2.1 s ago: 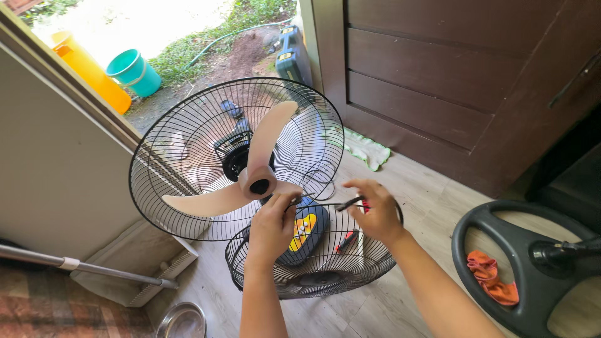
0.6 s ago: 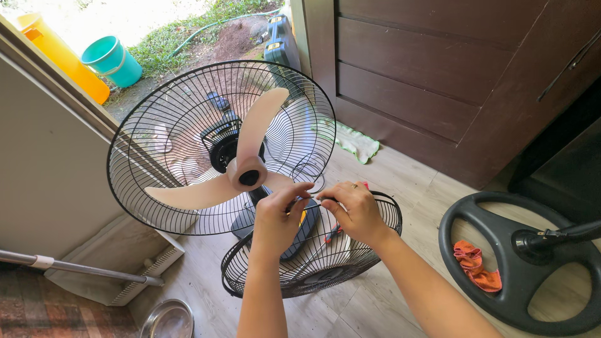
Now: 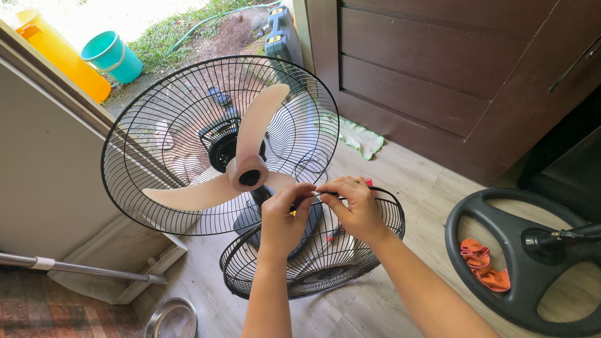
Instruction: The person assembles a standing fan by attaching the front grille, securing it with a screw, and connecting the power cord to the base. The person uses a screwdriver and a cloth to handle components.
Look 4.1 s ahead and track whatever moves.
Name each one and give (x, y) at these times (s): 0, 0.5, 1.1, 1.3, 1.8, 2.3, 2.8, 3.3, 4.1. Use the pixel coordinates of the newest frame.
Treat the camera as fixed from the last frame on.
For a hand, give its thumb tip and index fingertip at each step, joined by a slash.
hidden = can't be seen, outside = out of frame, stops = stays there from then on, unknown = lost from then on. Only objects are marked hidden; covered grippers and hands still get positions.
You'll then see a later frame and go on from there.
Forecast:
left hand: (310, 197)/(311, 186) (312, 201)/(307, 180) (307, 202)/(305, 196) (311, 203)/(308, 196) (312, 205)/(312, 197) (311, 206)/(310, 197) (311, 204)/(308, 198) (310, 208)/(305, 197) (310, 205)/(302, 203)

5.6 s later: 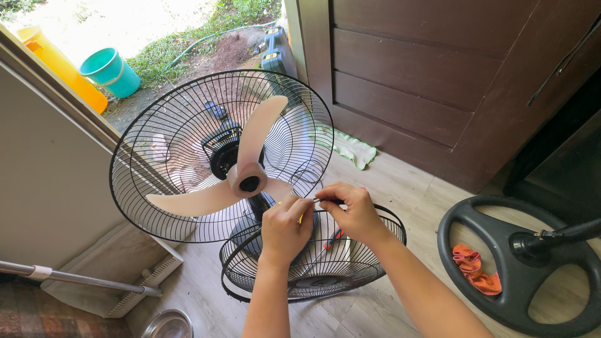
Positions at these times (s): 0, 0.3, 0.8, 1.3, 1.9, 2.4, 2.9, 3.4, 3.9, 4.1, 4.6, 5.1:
black wire front fan grille with rim band: (313, 254) (312, 255) (318, 257) (320, 269) (318, 271) (312, 270) (310, 257) (309, 248) (345, 243) (352, 228) (367, 194) (375, 178)
left hand: (312, 207)/(311, 205) (315, 208)/(316, 205) (320, 214)/(310, 200) (308, 212)/(311, 206) (308, 213)/(311, 207) (317, 242)/(304, 214) (305, 221)/(302, 211) (298, 211)/(292, 202) (291, 224)/(286, 204) (274, 231)/(277, 216) (264, 221)/(270, 213) (251, 199)/(253, 193)
right hand: (323, 204)/(319, 195) (322, 205)/(316, 196) (323, 203)/(321, 200) (321, 208)/(316, 203) (322, 209)/(315, 205) (318, 209)/(315, 205) (347, 216)/(341, 207) (371, 207)/(368, 211) (399, 199)/(400, 206) (420, 188)/(421, 194) (483, 168)/(473, 181) (497, 163)/(488, 167)

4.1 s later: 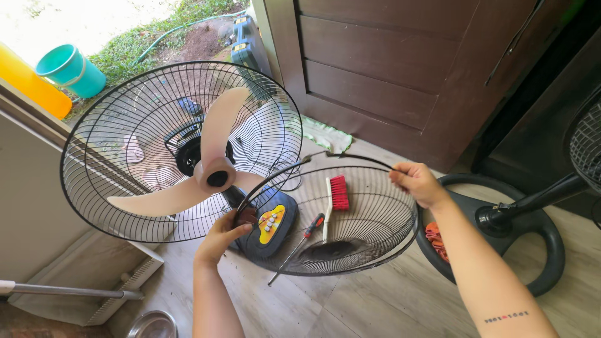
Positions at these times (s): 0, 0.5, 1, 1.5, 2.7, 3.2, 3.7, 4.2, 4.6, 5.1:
black wire front fan grille with rim band: (328, 219) (341, 185) (346, 168) (350, 143) (335, 135) (338, 130) (343, 118) (328, 118) (348, 88) (347, 86)
left hand: (250, 227)/(253, 212) (240, 218)/(247, 210) (223, 197)/(225, 190) (233, 200)/(223, 181) (208, 197)/(212, 184) (219, 196)/(223, 185) (219, 187)/(221, 173) (207, 192)/(215, 188) (270, 209)/(267, 192) (289, 210)/(284, 194)
right hand: (391, 175)/(392, 181) (448, 152)/(439, 165) (461, 147)/(452, 151) (470, 142)/(460, 147) (449, 143)/(440, 149) (446, 147)/(440, 150) (452, 143)/(445, 149) (461, 136)/(446, 144) stops

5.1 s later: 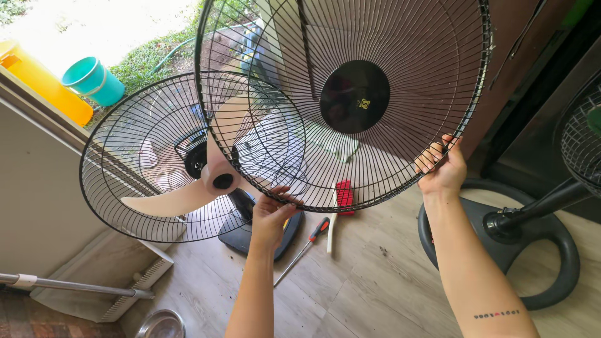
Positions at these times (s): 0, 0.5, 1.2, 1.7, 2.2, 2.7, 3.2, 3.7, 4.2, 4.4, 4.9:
black wire front fan grille with rim band: (347, 86) (326, 100) (295, 95) (299, 93) (303, 91) (294, 93) (302, 100) (322, 137) (345, 230) (345, 227) (349, 223)
left hand: (291, 207)/(286, 191) (197, 200)/(226, 190) (206, 199)/(235, 210) (207, 197)/(239, 209) (217, 193)/(243, 209) (216, 195)/(241, 209) (223, 194)/(246, 210) (199, 191)/(222, 178) (278, 205)/(280, 198) (288, 200)/(287, 196) (298, 195)/(294, 188)
right hand: (463, 137)/(446, 140) (448, 136)/(438, 144) (438, 140)/(421, 140) (436, 141)/(421, 140) (451, 135)/(437, 142) (448, 129)/(435, 128) (466, 125)/(446, 138) (466, 131)/(454, 150) (401, 175)/(403, 182) (400, 174)/(401, 179) (398, 169)/(395, 168)

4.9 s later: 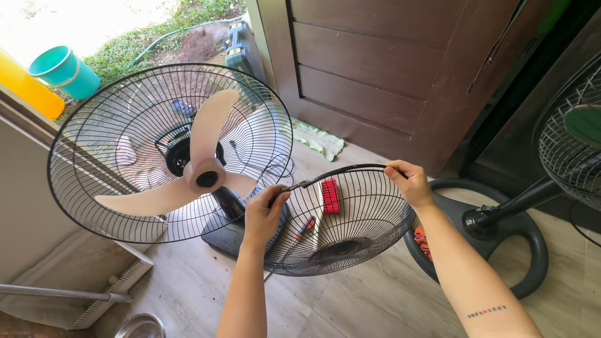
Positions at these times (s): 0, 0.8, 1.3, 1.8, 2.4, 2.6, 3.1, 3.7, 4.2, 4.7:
black wire front fan grille with rim band: (338, 223) (324, 220) stops
left hand: (287, 194)/(284, 188) (283, 184)/(280, 186) (281, 184)/(279, 187) (288, 185)/(286, 186) (296, 186)/(294, 186) (296, 187)/(294, 188) (295, 186)/(296, 182) (297, 186)/(297, 185) (301, 186)/(299, 185) (298, 199)/(294, 177)
right hand: (385, 169)/(383, 169) (367, 164)/(364, 158) (327, 175)/(332, 165) (319, 180)/(322, 173) (310, 184)/(314, 180) (311, 185)/(315, 178) (312, 181)/(318, 177) (312, 183)/(314, 178) stops

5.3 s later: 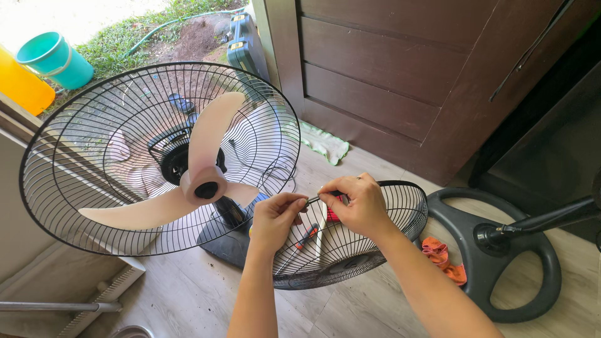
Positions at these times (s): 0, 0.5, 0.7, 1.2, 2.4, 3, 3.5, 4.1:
black wire front fan grille with rim band: (342, 238) (340, 240) (341, 239) (342, 238) (344, 245) (342, 250) (328, 248) (249, 242)
left hand: (303, 201)/(306, 197) (310, 211)/(313, 209) (311, 209)/(313, 207) (308, 208)/(309, 208) (307, 214)/(311, 209) (314, 226)/(324, 210) (295, 223)/(303, 209) (185, 250)/(192, 231)
right hand: (321, 197)/(325, 193) (325, 212)/(320, 200) (325, 212)/(323, 201) (317, 207)/(318, 202) (322, 213)/(317, 202) (346, 201)/(336, 187) (383, 166)/(384, 152) (331, 256)/(329, 247)

